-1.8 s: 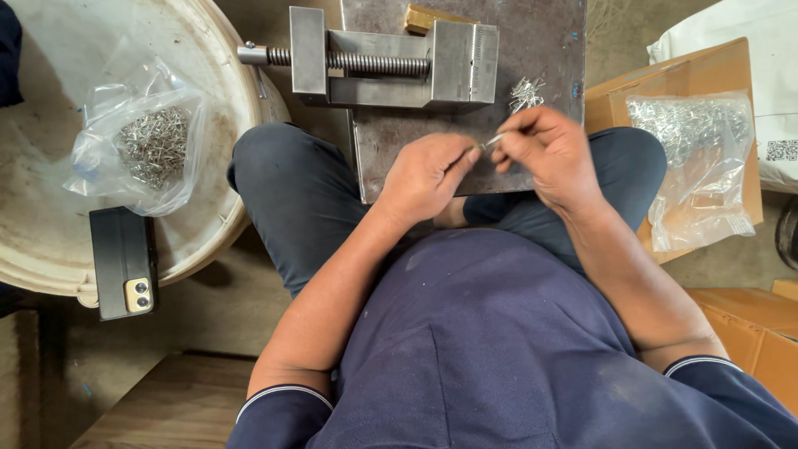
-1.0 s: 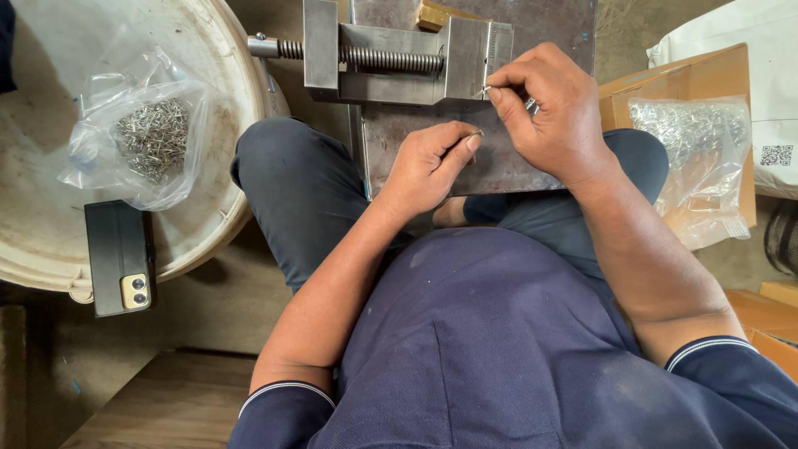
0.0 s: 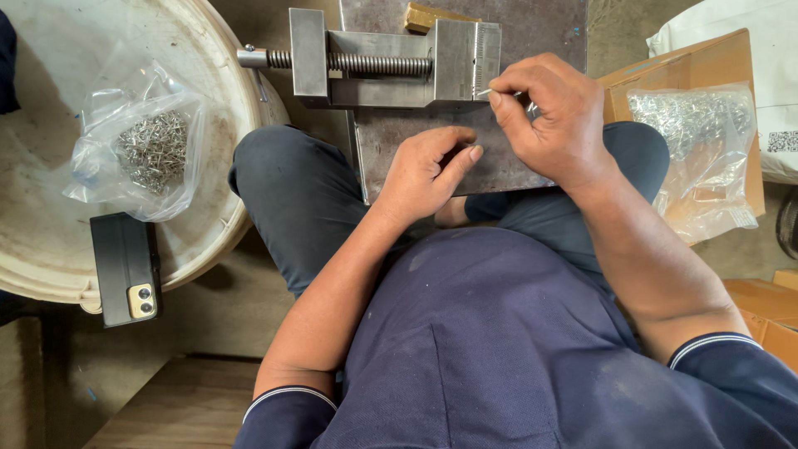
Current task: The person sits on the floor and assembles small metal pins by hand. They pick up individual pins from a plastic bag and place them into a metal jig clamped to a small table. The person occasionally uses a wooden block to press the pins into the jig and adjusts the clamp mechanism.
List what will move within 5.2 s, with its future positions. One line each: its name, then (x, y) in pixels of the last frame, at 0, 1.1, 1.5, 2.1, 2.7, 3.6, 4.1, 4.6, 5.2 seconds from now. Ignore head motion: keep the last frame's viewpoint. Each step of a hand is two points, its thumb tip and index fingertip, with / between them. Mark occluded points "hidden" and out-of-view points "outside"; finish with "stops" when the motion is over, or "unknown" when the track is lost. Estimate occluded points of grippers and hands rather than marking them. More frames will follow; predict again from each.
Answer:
small metal pin: hidden hidden (522, 127) (500, 126) (482, 149) (480, 94) hidden hidden hidden
left hand: (477, 153)/(473, 136) (475, 154)/(469, 142) (476, 153)/(468, 143) (485, 163)/(473, 144) (479, 159)/(469, 159) (478, 158)/(471, 113) (474, 150)/(469, 134) (477, 165)/(471, 155) (476, 163)/(470, 148)
right hand: (496, 92)/(503, 91) (546, 125)/(549, 117) (527, 130)/(531, 123) (501, 128)/(506, 126) (490, 150)/(490, 135) (494, 100)/(495, 93) (552, 112)/(555, 102) (547, 122)/(558, 109) (533, 133)/(539, 129)

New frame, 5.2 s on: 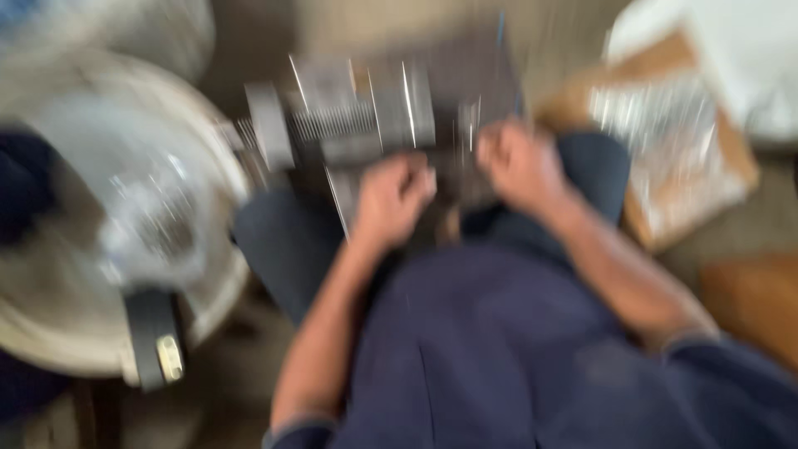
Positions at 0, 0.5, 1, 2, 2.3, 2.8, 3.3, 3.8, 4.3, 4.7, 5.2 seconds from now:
steel screw vise jig: (339, 122) (339, 122) (339, 122) (339, 122) (339, 122) (339, 122) (339, 122) (339, 122) (305, 108) (306, 106) (314, 112)
small metal pin: hidden hidden hidden (425, 156) (424, 122) (420, 125) hidden hidden hidden hidden hidden
left hand: (433, 186)/(426, 173) (429, 169)/(423, 156) (429, 167)/(421, 153) (419, 165)/(426, 150) (431, 173)/(423, 136) (433, 175)/(427, 135) (431, 176)/(421, 136) (410, 174)/(396, 139) (158, 116)/(185, 115) (93, 85)/(127, 71) outside
right hand: (481, 149)/(486, 144) (472, 147)/(475, 137) (464, 145)/(472, 146) (433, 151)/(439, 145) (433, 120)/(440, 120) (427, 122)/(429, 118) (454, 122)/(457, 116) (466, 143)/(468, 133) (460, 146)/(462, 137) (462, 149)/(464, 143) (459, 151)/(462, 146)

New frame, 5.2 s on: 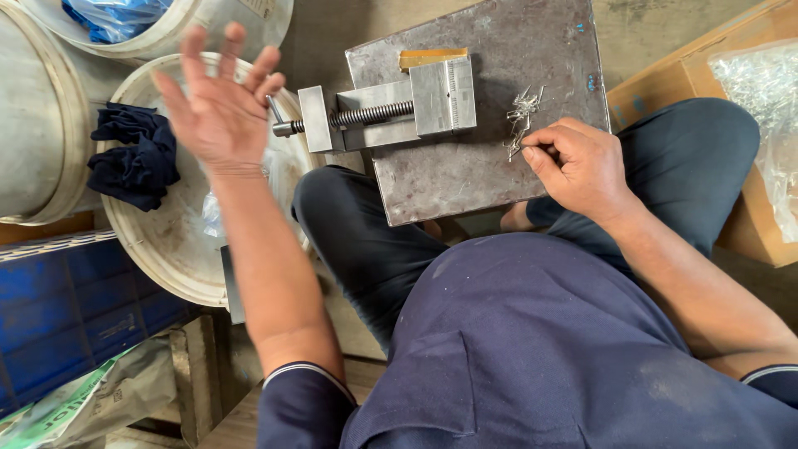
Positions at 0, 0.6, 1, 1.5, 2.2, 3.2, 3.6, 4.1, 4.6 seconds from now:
steel screw vise jig: (379, 114) (387, 115) (385, 129) (373, 103) (373, 77) (370, 128) stops
brass-colored hexagonal block: (433, 56) (433, 56) (433, 56) (433, 56) (433, 56) (464, 14) (467, 46) (456, 44) (433, 72)
left hand: (155, 75)/(201, 30) (242, 107)/(248, 99) (286, 71)/(291, 76) (298, 82)/(298, 91) (296, 76)/(293, 85) (443, 163)/(413, 75) (438, 158)/(416, 82) (433, 157)/(416, 88) (427, 151)/(415, 85)
right hand: (527, 149)/(531, 144) (531, 154)/(536, 146) (403, 172)/(387, 101) (407, 133)/(401, 86) (414, 111)/(398, 66) (460, 17)/(464, 8) outside/(481, 13) outside/(472, 39) (434, 36)/(455, 77)

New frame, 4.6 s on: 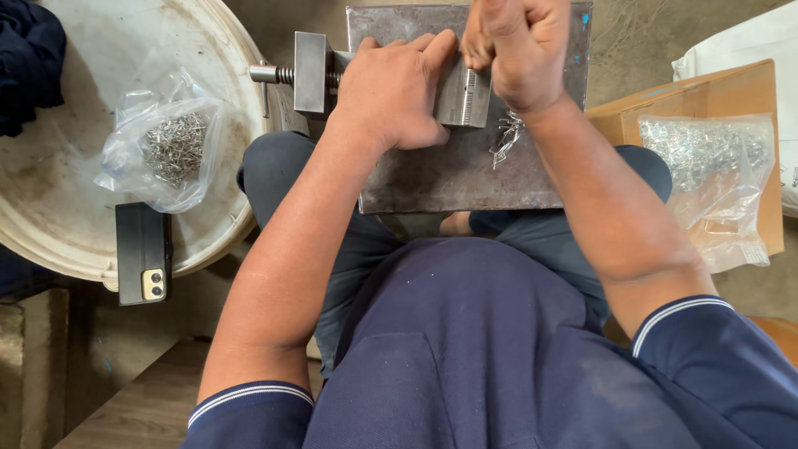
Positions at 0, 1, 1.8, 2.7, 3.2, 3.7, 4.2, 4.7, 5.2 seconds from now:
steel screw vise jig: (382, 84) (378, 75) (377, 70) (383, 78) (388, 72) (421, 80) stops
brass-colored hexagonal block: (489, 40) hidden hidden (495, 26) (509, 17) (543, 22) (573, 27) (571, 44) (504, 24)
left hand: (434, 131)/(441, 55) (430, 124)/(439, 48) (432, 123)/(434, 45) (439, 128)/(444, 48) (442, 130)/(446, 44) (484, 44)/outside (492, 39)/outside (458, 38)/outside (435, 23)/outside
right hand: outside/(499, 54) (494, 34)/(491, 92) (489, 54)/(490, 103) outside/(477, 47) outside outside/(558, 34) (545, 10)/(551, 41) (548, 58)/(570, 31) (481, 48)/(502, 11)

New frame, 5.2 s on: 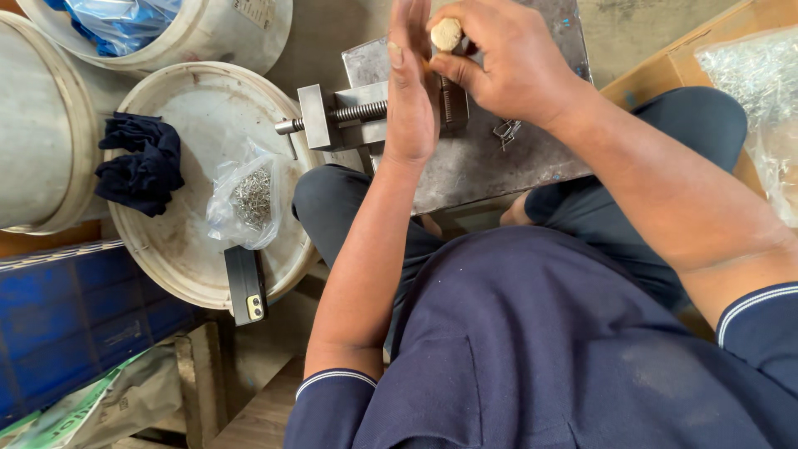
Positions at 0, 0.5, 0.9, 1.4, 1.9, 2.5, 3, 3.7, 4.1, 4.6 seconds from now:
steel screw vise jig: (377, 110) (377, 110) (377, 110) (377, 110) (377, 110) (416, 137) (410, 133) (385, 93) (396, 86) (393, 94)
brass-colored hexagonal block: (449, 36) (458, 31) (459, 67) (486, 48) (468, 56) hidden hidden (441, 53) stops
left hand: (393, 56)/outside (394, 58)/(408, 0) (380, 55)/outside (374, 48)/outside (284, 137)/(291, 133) (282, 132)/(303, 110) (270, 128)/(292, 112) (286, 119)/(292, 118) (293, 118)/(278, 103) (287, 103)/(280, 98)
right hand: (437, 62)/(444, 27) (440, 63)/(448, 30) (444, 90)/(451, 59) (460, 74)/(473, 48) (464, 81)/(461, 63) (433, 177)/(424, 94) (430, 166)/(412, 88) (542, 116)/(571, 58) (532, 122)/(556, 65) (531, 124)/(546, 76)

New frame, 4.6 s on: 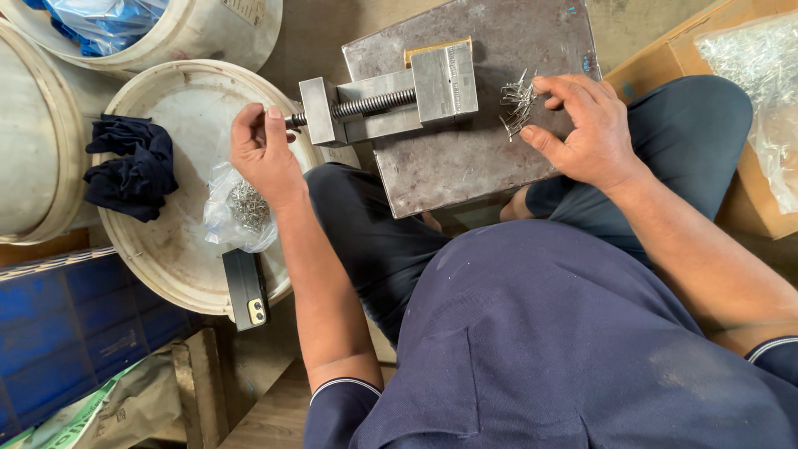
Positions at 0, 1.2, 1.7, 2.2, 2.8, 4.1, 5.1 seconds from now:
steel screw vise jig: (380, 101) (381, 101) (383, 102) (370, 124) (373, 120) (357, 123) (357, 123)
handful of metal pins: hidden hidden hidden hidden (445, 162) (246, 207) hidden
left hand: (273, 110)/(265, 105) (277, 108)/(302, 125) (379, 154)/(431, 162) (387, 129)/(461, 143) (386, 127)/(461, 141) (235, 188)/(241, 186) (253, 165)/(250, 151)
right hand: (523, 132)/(538, 83) (525, 130)/(535, 89) (476, 147)/(486, 42) (449, 167)/(429, 73) (472, 210)/(461, 126) (560, 118)/(560, 100) (527, 151)/(533, 128)

